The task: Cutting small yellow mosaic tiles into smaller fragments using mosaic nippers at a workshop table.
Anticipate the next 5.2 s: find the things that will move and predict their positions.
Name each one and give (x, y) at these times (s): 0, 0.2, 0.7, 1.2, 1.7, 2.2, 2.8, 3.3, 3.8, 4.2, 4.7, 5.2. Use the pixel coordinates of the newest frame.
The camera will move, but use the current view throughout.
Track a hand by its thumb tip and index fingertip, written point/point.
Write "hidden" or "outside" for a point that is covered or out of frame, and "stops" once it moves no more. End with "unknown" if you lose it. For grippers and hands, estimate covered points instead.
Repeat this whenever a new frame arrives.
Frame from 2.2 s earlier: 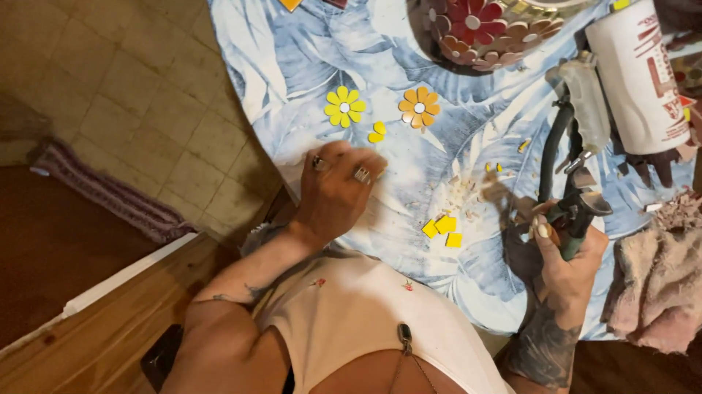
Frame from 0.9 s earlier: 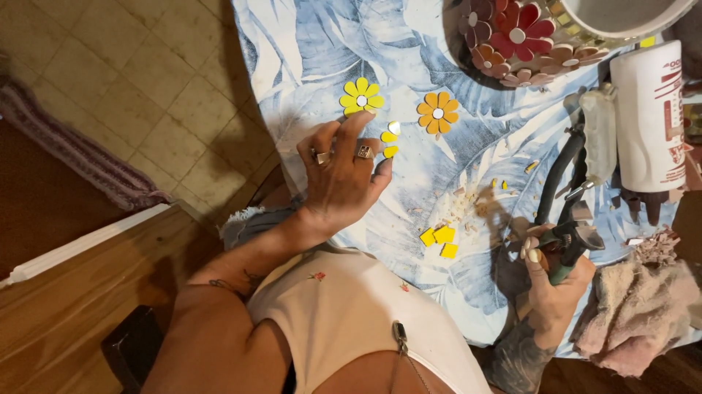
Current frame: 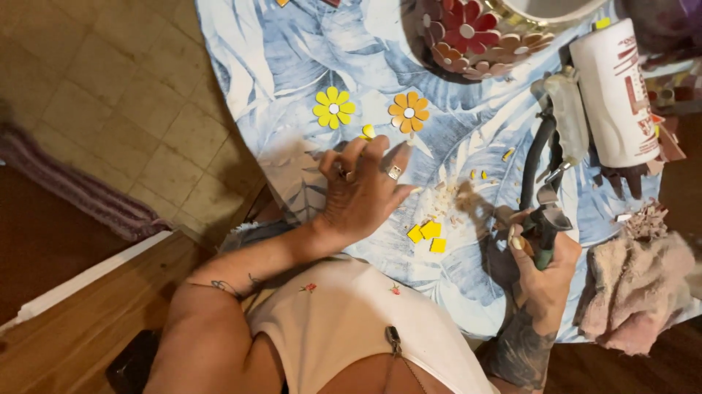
green-handled mosaic nippers: (545, 230) (539, 228) (535, 230) (531, 231) (532, 228) (552, 228) (550, 229) (541, 226) (539, 227) (537, 232) (531, 225) (586, 214)
left hand: (413, 193)/(406, 152) (413, 183)/(408, 146) (419, 188)/(413, 152) (427, 238)/(435, 169) (494, 243)/(486, 173) (451, 280)/(453, 197) (378, 210)/(381, 189) (384, 212)/(372, 166) (388, 224)/(387, 186) (414, 254)/(434, 230) (437, 257)/(441, 253) (494, 292)/(490, 268)
right hand: (513, 235)/(513, 231) (510, 236)/(512, 228) (508, 236)/(511, 227) (507, 236)/(512, 236) (510, 239)/(513, 225) (524, 240)/(520, 229) (525, 240)/(523, 230) (518, 236)/(518, 226) (516, 238)/(519, 224) (510, 246)/(522, 232) (502, 246)/(521, 220) (549, 219)/(549, 215)

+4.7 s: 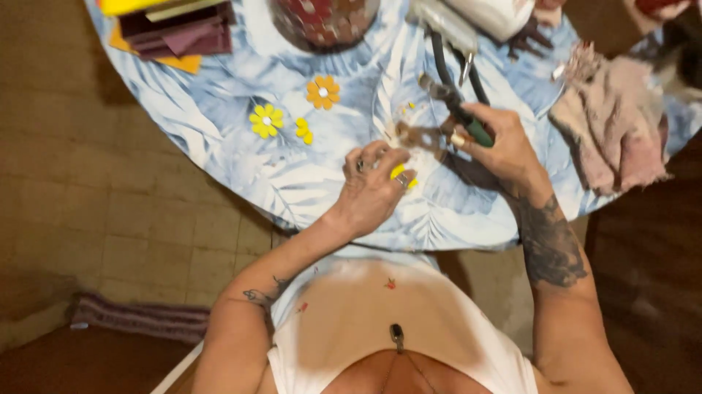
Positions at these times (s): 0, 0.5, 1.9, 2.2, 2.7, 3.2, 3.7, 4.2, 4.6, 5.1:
green-handled mosaic nippers: (461, 113) (495, 77) (468, 85) (463, 87) (461, 87) (459, 91) (449, 97) (447, 99) stops
yellow square mosaic tile: (412, 183) hidden (399, 73) (393, 71) (400, 67) (397, 71) (404, 82) stops
left hand: (407, 185)/(407, 180) (431, 166)/(423, 152) (392, 83)/(401, 51) (391, 85)/(399, 49) (387, 69)/(385, 62) (395, 79)/(396, 55) (402, 84)/(402, 66) (395, 83)/(396, 66) (396, 85)/(398, 71) (399, 88)/(400, 72)
right hand: (449, 144)/(453, 116) (472, 100)/(472, 97) (467, 109)/(465, 99) (469, 107)/(464, 93) (470, 110)/(468, 90) (485, 113)/(478, 84) (471, 119)/(469, 90) (463, 121)/(462, 91) (463, 124)/(462, 93) (466, 122)/(464, 97)

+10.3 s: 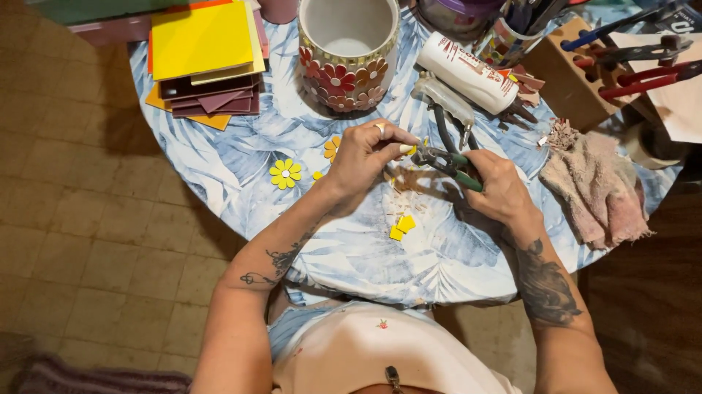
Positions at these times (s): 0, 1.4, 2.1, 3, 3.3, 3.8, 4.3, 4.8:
green-handled mosaic nippers: (448, 164) (445, 167) (446, 168) (443, 172) (442, 174) stops
yellow square mosaic tile: (411, 150) (410, 154) (412, 155) (404, 163) (402, 165) stops
left hand: (407, 148)/(416, 138) (407, 151)/(410, 145) (407, 152)/(412, 146) (400, 157)/(406, 154) (400, 160)/(406, 158) (398, 161)/(405, 157) stops
right hand: (463, 176)/(460, 159) (460, 178)/(459, 167) (457, 177)/(457, 168) (451, 179)/(454, 164) (458, 182)/(461, 173) (451, 183)/(454, 164) (448, 183)/(452, 166) (459, 182)/(467, 184)

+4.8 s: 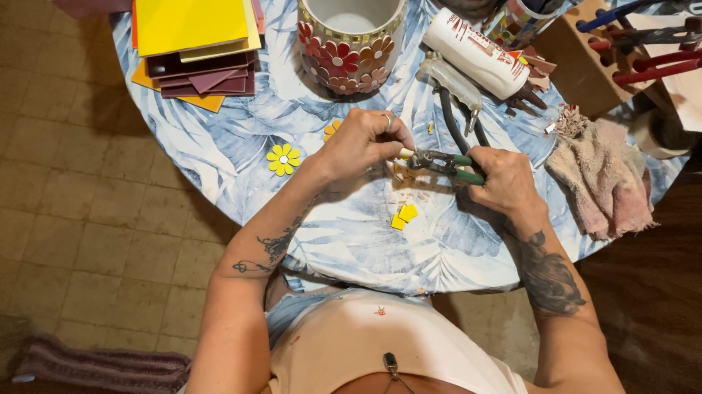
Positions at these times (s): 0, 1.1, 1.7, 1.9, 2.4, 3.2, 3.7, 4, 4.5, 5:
yellow square mosaic tile: (406, 155) (400, 161) (416, 137) (422, 138) (419, 139) (418, 141) (417, 141) (414, 147) (421, 136) (421, 136)
left hand: (401, 147)/(409, 147) (396, 153)/(404, 138) (410, 129)/(409, 137) (417, 137)/(411, 146) (417, 129)/(411, 145) (415, 130)/(411, 147) (412, 130)/(413, 150) (414, 138)/(414, 147) (415, 132)/(412, 145) (417, 132)/(414, 147)
right hand: (465, 169)/(473, 171) (455, 177)/(458, 154) (459, 167)/(463, 161) (462, 167)/(466, 160) (461, 166)/(466, 158) (460, 168)/(467, 169) (458, 166)/(461, 151) (454, 168)/(458, 152) (460, 168)/(464, 153) (461, 166)/(465, 156)

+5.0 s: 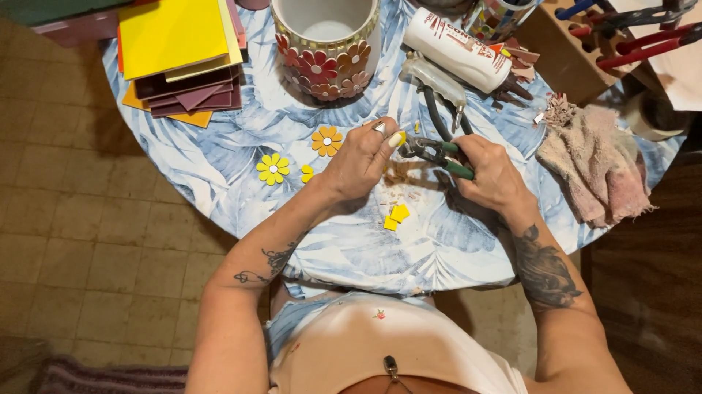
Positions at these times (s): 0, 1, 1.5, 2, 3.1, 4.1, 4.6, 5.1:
left hand: (395, 133)/(395, 148) (392, 138)/(398, 149) (389, 147)/(389, 154) (397, 139)/(397, 149) (397, 144)/(396, 152) (392, 142)/(394, 149) (395, 139)/(397, 151) (392, 146)/(394, 153)

